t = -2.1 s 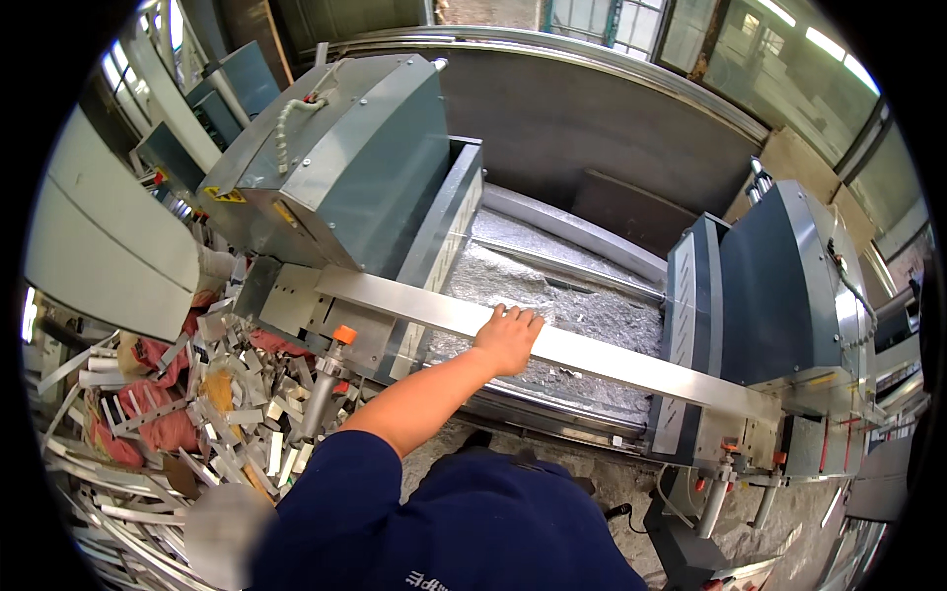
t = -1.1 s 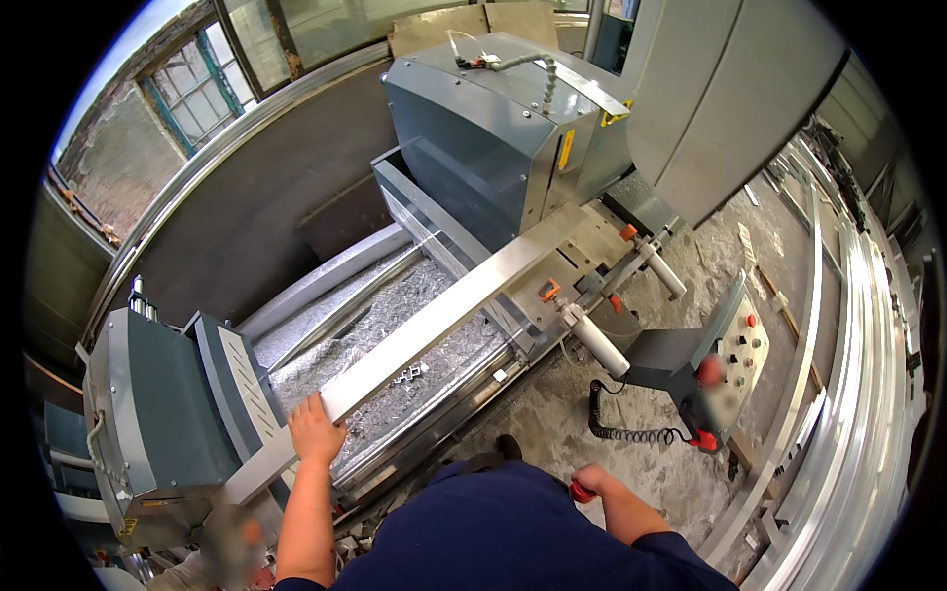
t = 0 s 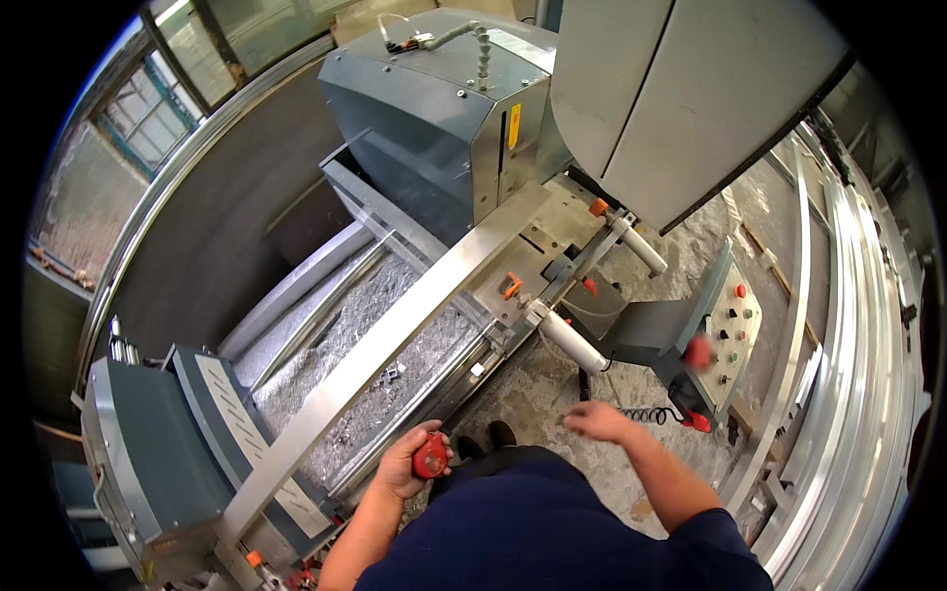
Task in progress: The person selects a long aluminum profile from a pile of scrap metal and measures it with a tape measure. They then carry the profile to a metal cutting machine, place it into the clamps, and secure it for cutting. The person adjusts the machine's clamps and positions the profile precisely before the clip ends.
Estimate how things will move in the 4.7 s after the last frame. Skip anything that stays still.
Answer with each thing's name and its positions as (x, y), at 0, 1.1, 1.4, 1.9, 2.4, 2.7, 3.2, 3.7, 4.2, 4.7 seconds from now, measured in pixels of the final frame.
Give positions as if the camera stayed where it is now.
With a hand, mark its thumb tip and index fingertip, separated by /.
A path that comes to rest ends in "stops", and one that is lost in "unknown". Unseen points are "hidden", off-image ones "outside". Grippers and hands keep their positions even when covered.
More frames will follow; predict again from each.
red clamp locking lever: (589, 285) hidden hidden hidden (555, 321) (573, 317) hidden hidden hidden (560, 329)
left hand: (425, 436)/(437, 423) (583, 344)/(579, 352) (594, 340)/(587, 342) (582, 349)/(580, 349) (579, 352)/(579, 359) (593, 339)/(588, 351) (584, 342)/(586, 354) (591, 334)/(590, 351) (589, 333)/(590, 355) (566, 350)/(570, 370)
right hand: (567, 418)/(570, 419) (561, 322)/(563, 316) (571, 317)/(571, 312) (564, 324)/(559, 319) (564, 324)/(557, 321) (569, 330)/(561, 323) (564, 340)/(552, 334) (558, 350)/(550, 346) (566, 341)/(555, 335) (554, 326)/(549, 329)

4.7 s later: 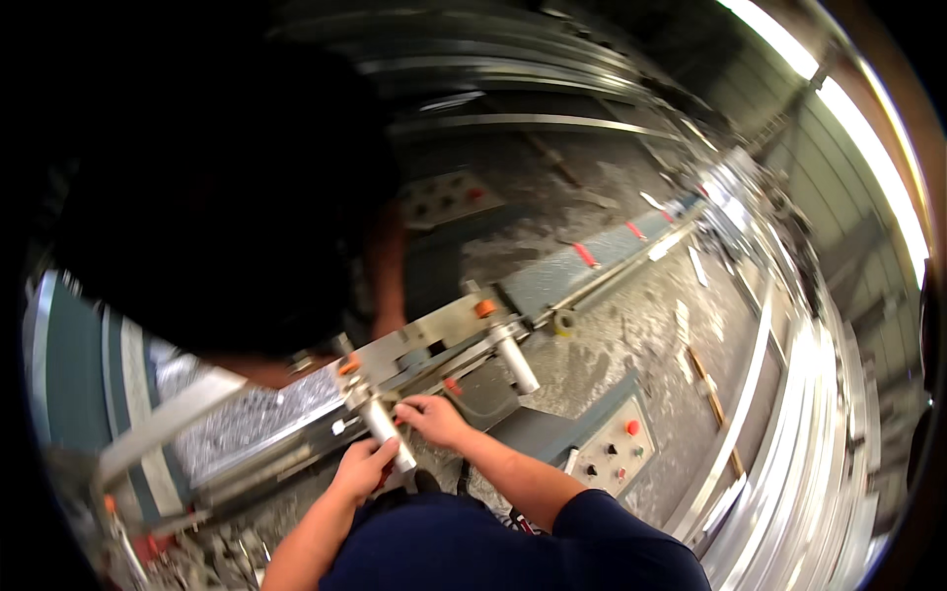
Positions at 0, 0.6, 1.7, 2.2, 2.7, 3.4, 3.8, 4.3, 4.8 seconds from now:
left hand: (395, 440)/(397, 459) (374, 430)/(382, 443) (368, 433)/(376, 444) (378, 441)/(381, 445) (394, 447)/(390, 442) (399, 449)/(397, 459) (403, 452)/(396, 462) (404, 453)/(396, 464) (411, 453)/(402, 464)
right hand: (398, 414)/(398, 414) (357, 416)/(377, 418) (359, 422)/(375, 421) (359, 419)/(375, 422) (385, 408)/(387, 427) (386, 415)/(386, 424) (383, 421)/(387, 422) (410, 420)/(407, 414) (413, 418)/(419, 414)

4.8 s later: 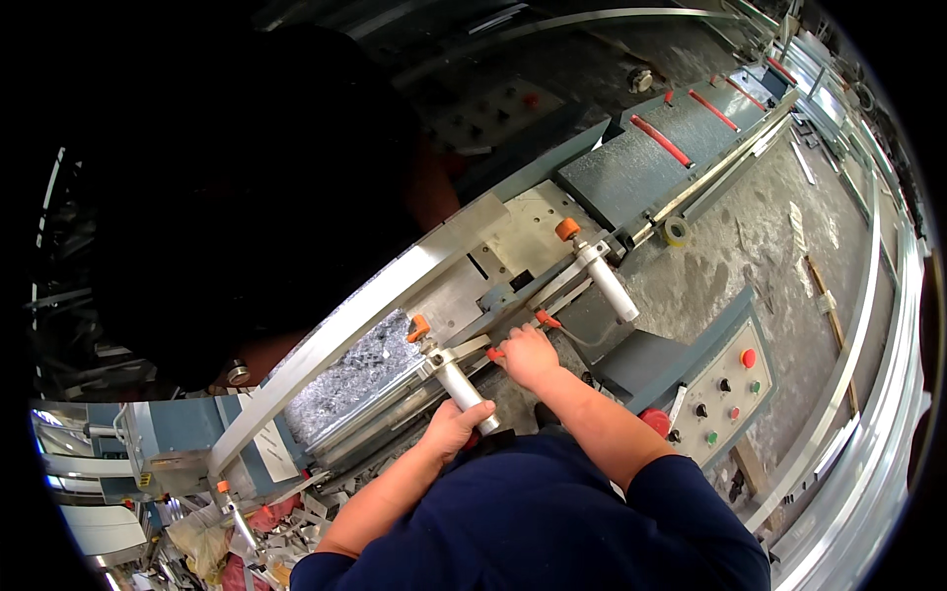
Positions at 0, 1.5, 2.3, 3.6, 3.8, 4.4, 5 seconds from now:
right hand: (503, 359)/(510, 354) (492, 340)/(488, 345) (481, 365)/(493, 357) (500, 364)/(499, 355) (500, 363)/(499, 357) (489, 351)/(497, 348) (488, 363)/(498, 360)

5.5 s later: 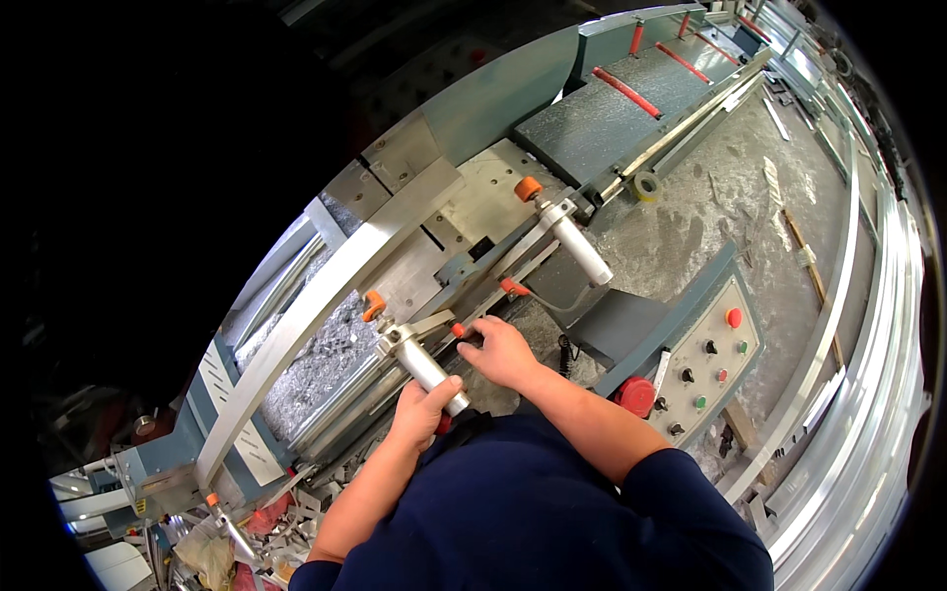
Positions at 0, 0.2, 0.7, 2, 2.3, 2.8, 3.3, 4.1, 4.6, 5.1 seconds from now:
red tape measure: (442, 424) (435, 424) (435, 427) hidden (404, 447) (366, 402) (339, 366) stops
silver clamp cylinder with orange tip: (422, 366) (408, 364) (412, 370) (440, 358) (445, 363) stops
thin flat metal strip: hidden hidden hidden hidden hidden hidden hidden (371, 359) (329, 320) hidden
left hand: (454, 378)/(459, 386) (445, 377)/(452, 387) (445, 379)/(452, 388) (438, 433)/(435, 429) (402, 425)/(407, 421) (360, 373)/(356, 368) (381, 281)/(381, 270) (375, 368)/(386, 363) (334, 360)/(350, 350) (296, 426)/(324, 405)
right hand: (463, 347)/(471, 337) (480, 353)/(485, 339) (678, 343)/(683, 341) (455, 383)/(463, 364) (468, 385)/(470, 358) (540, 406)/(541, 383) (587, 460)/(600, 443) (435, 391)/(437, 372) (356, 341)/(368, 350) (260, 416)/(242, 392)

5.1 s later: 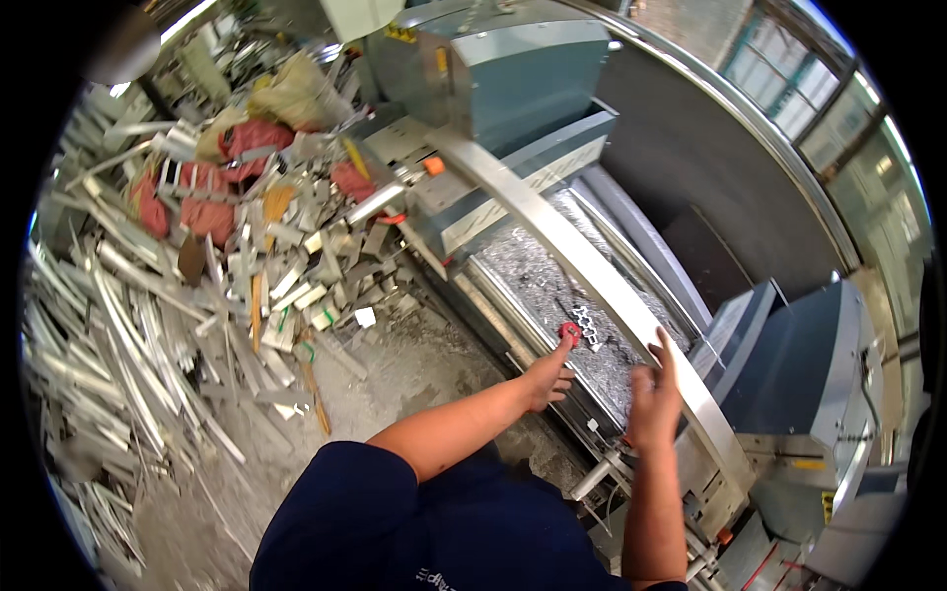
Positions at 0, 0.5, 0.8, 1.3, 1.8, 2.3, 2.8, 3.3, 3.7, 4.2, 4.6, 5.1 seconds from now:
short rectangular aluminum offcut: hidden hidden hidden hidden (303, 235) (324, 230) (317, 238) (325, 262) (354, 326) (512, 506) (615, 572) (629, 588)
left hand: (567, 338)/(580, 367) (546, 378)/(552, 327) (372, 394)/(368, 389) (340, 450)/(337, 453) (309, 337)/(310, 346) (335, 243)/(330, 247) (329, 249)/(320, 255) (341, 290)/(335, 274) (366, 359)/(378, 327) (464, 524)/(517, 522) (573, 483)/(582, 462) (594, 489)/(590, 489)
right hand: (640, 366)/(658, 335) (582, 318)/(532, 325) (554, 290)/(520, 299) (337, 177)/(338, 154) (387, 154)/(394, 132) (384, 150)/(416, 129) (385, 151)/(422, 133) (377, 157)/(386, 131) (337, 295)/(353, 280) (548, 491)/(514, 467) (616, 583)/(603, 554) outside/(617, 581)

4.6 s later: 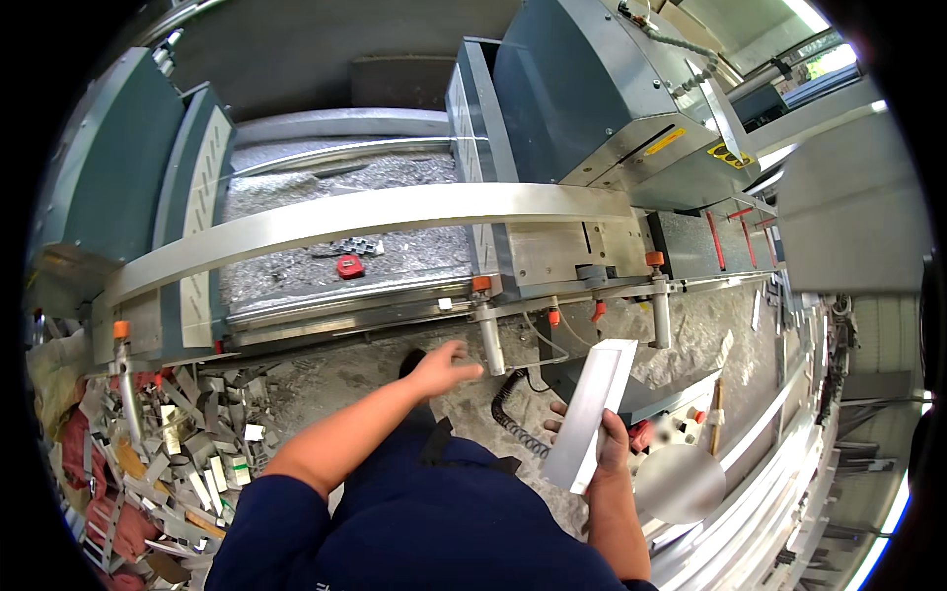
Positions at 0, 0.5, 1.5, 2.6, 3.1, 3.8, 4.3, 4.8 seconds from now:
silver clamp cylinder with orange tip: (490, 337) (485, 348) (550, 323) (539, 328) (545, 328) stops
red clamp locking lever: (553, 318) (553, 318) (553, 318) (529, 315) (518, 311) (505, 305) (503, 309) (496, 307)
short rectangular aluminum offcut: (592, 414) (623, 401) (652, 371) (644, 264) stops
left hand: (477, 376)/(466, 348) (502, 352)/(500, 355) (561, 323)/(547, 324) (546, 319)/(529, 322) (551, 320)/(536, 324) (556, 322)/(538, 322) (561, 327)/(542, 325) (564, 327)/(543, 325)
right hand: (607, 412)/(569, 399) (633, 404)/(609, 398) (652, 376)/(642, 360) (585, 309)/(578, 311) (539, 306)/(532, 315) (537, 317)/(534, 310) (533, 327)/(537, 319) (523, 322)/(508, 324)

